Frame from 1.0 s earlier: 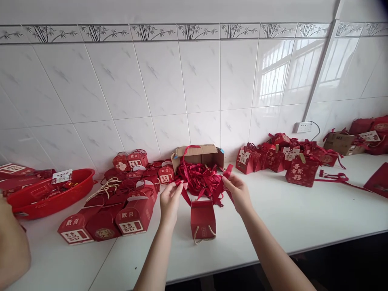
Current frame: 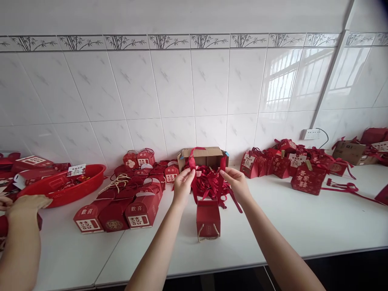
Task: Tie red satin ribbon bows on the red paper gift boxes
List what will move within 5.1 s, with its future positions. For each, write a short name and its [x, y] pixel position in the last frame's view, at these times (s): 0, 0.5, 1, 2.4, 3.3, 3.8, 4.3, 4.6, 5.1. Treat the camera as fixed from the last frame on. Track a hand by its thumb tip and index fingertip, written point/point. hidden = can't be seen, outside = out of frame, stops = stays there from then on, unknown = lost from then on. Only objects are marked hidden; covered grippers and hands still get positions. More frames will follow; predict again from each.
red satin ribbon: [206, 184] [207, 181] [208, 171] [208, 192] [208, 208] stops
left hand: [196, 170]/[198, 168] [197, 170]/[199, 170] [208, 174]/[200, 174] [188, 184]/[187, 176] [194, 208]/[192, 205] [203, 209]/[198, 201] [203, 208]/[196, 203] [205, 208]/[197, 213] [202, 205]/[195, 213]
right hand: [221, 172]/[219, 173] [221, 172]/[219, 172] [215, 173]/[210, 170] [231, 187]/[227, 191] [222, 205]/[221, 197] [211, 217]/[205, 200] [217, 206]/[216, 197] [216, 206]/[223, 216] [217, 209]/[226, 214]

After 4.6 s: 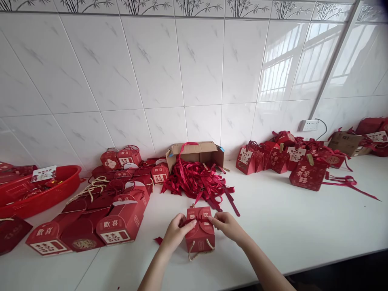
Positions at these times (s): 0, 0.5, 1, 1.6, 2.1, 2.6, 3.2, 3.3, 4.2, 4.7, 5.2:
red paper gift box with rope handles: [200, 230] [201, 230] [201, 231] [206, 235] [206, 235] [205, 233] [203, 234] [203, 234] [204, 237] stops
red satin ribbon: [199, 220] [200, 219] [200, 221] [211, 211] [214, 219] [209, 213] [202, 215] [203, 216] [207, 218] [204, 215] [204, 216]
left hand: [196, 219]/[187, 225] [193, 215]/[184, 225] [193, 217]/[190, 212] [205, 216]/[206, 220] [200, 213]/[201, 220] [200, 210]/[204, 210] [194, 215]/[191, 217] [195, 216]/[190, 223] [202, 196]/[201, 196] [199, 212]/[199, 215] [202, 216]/[200, 218]
right hand: [209, 216]/[219, 226] [211, 219]/[222, 224] [216, 218]/[225, 222] [231, 208]/[231, 210] [241, 229]/[238, 229] [211, 216]/[208, 218] [206, 215]/[206, 221] [206, 215]/[206, 221] [203, 214]/[210, 226] [206, 213]/[212, 212] [206, 220]/[202, 217]

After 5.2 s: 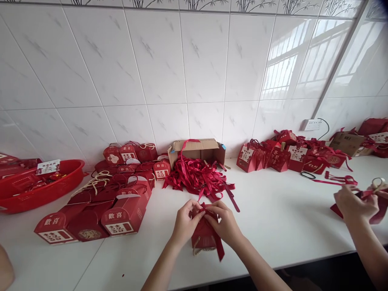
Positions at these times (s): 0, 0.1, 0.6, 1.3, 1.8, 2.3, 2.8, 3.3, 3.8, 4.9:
red paper gift box with rope handles: [204, 231] [205, 231] [202, 231] [208, 237] [205, 236] [205, 238] stops
red satin ribbon: [205, 210] [206, 209] [205, 210] [206, 216] [203, 216] [201, 217] [202, 217] [205, 214] [208, 213] [207, 216]
left hand: [203, 211]/[201, 212] [203, 211]/[201, 212] [203, 210]/[201, 210] [201, 215]/[206, 217] [197, 214]/[204, 216] [195, 211]/[204, 212] [197, 216]/[202, 220] [203, 213]/[204, 215] [210, 215]/[204, 218] [206, 217]/[200, 219]
right hand: [207, 214]/[203, 211] [209, 212]/[205, 214] [204, 209]/[204, 218] [214, 220]/[210, 209] [211, 213]/[201, 213] [209, 226]/[196, 227] [209, 225]/[197, 227] [212, 224]/[200, 231] [215, 212]/[219, 212] [216, 211]/[217, 211]

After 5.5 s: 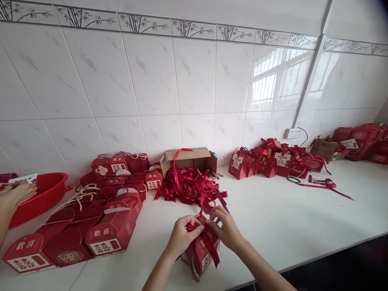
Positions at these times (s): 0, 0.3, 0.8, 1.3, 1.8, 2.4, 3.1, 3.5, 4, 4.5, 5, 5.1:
red paper gift box with rope handles: [202, 252] [205, 251] [201, 251] [198, 248] [198, 252] [200, 251] [209, 242] [249, 201] [298, 193] stops
red satin ribbon: [203, 225] [204, 224] [205, 226] [202, 230] [196, 233] [195, 233] [199, 228] [250, 190] [286, 165] stops
small red paper gift box with white-lined flaps: [153, 179] [153, 179] [153, 179] [153, 179] [153, 179] [153, 179] [153, 179] [153, 179] [153, 179] [156, 177] [160, 182] [165, 190]
left hand: [204, 225]/[200, 229] [203, 225]/[200, 228] [203, 227]/[200, 228] [196, 221]/[200, 225] [199, 218]/[196, 226] [198, 210]/[194, 223] [171, 220]/[166, 215] [176, 223]/[170, 216] [172, 212]/[165, 207] [157, 178]/[157, 169] [154, 177]/[157, 177] [157, 190]/[161, 191]
right hand: [209, 220]/[212, 224] [211, 217]/[214, 223] [213, 218]/[217, 225] [213, 214]/[213, 218] [200, 229]/[199, 232] [201, 232]/[202, 235] [209, 227]/[207, 231] [256, 185]/[257, 189] [216, 212]/[212, 202] [187, 243]/[174, 234] [187, 242]/[175, 233] [187, 239]/[178, 227]

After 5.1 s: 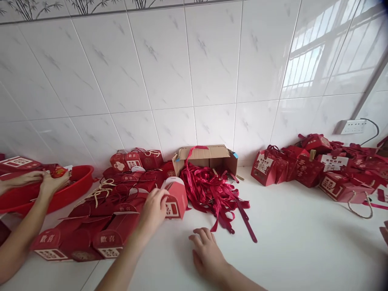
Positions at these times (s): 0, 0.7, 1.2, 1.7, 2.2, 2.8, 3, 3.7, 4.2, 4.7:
small red paper gift box with white-lined flaps: [173, 199] [191, 262] [193, 266] [206, 279] [202, 289] [196, 275] [197, 275] [196, 277] outside [194, 280]
red satin ribbon: hidden [218, 221] [219, 228] [219, 231] [260, 213] [245, 269] [232, 276] [223, 276] [209, 264] [224, 277]
left hand: [165, 197]/[170, 197] [186, 287]/[195, 273] [197, 277]/[180, 248] [179, 275]/[198, 245] [195, 276]/[203, 262] [196, 260]/[194, 251] [196, 261]/[195, 254] [195, 263]/[198, 253] [190, 254]/[195, 250] [181, 265]/[181, 241]
right hand: [198, 256]/[188, 240] [227, 229]/[215, 220] [223, 227]/[218, 230] [221, 229]/[217, 230] [269, 214]/[257, 215] [255, 262]/outside [238, 271]/outside [226, 268]/outside [212, 265]/[210, 246] [249, 272]/[233, 277]

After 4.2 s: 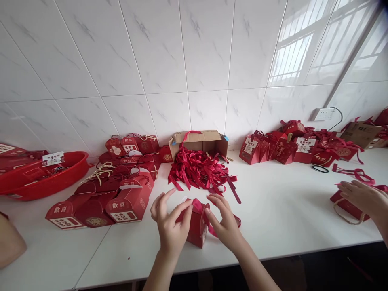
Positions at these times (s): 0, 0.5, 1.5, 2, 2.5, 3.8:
red satin ribbon: [204, 210] [215, 202] [205, 217] [205, 220] [209, 223] [192, 214]
left hand: [189, 204]/[193, 202] [182, 217]/[181, 200] [178, 216]/[180, 209] [177, 214]/[174, 211] [181, 216]/[178, 215] [178, 228]/[182, 230]
right hand: [206, 210]/[204, 201] [231, 197]/[220, 202] [192, 200]/[196, 210] [194, 204]/[196, 213] [193, 211]/[199, 217] [221, 215]/[218, 207]

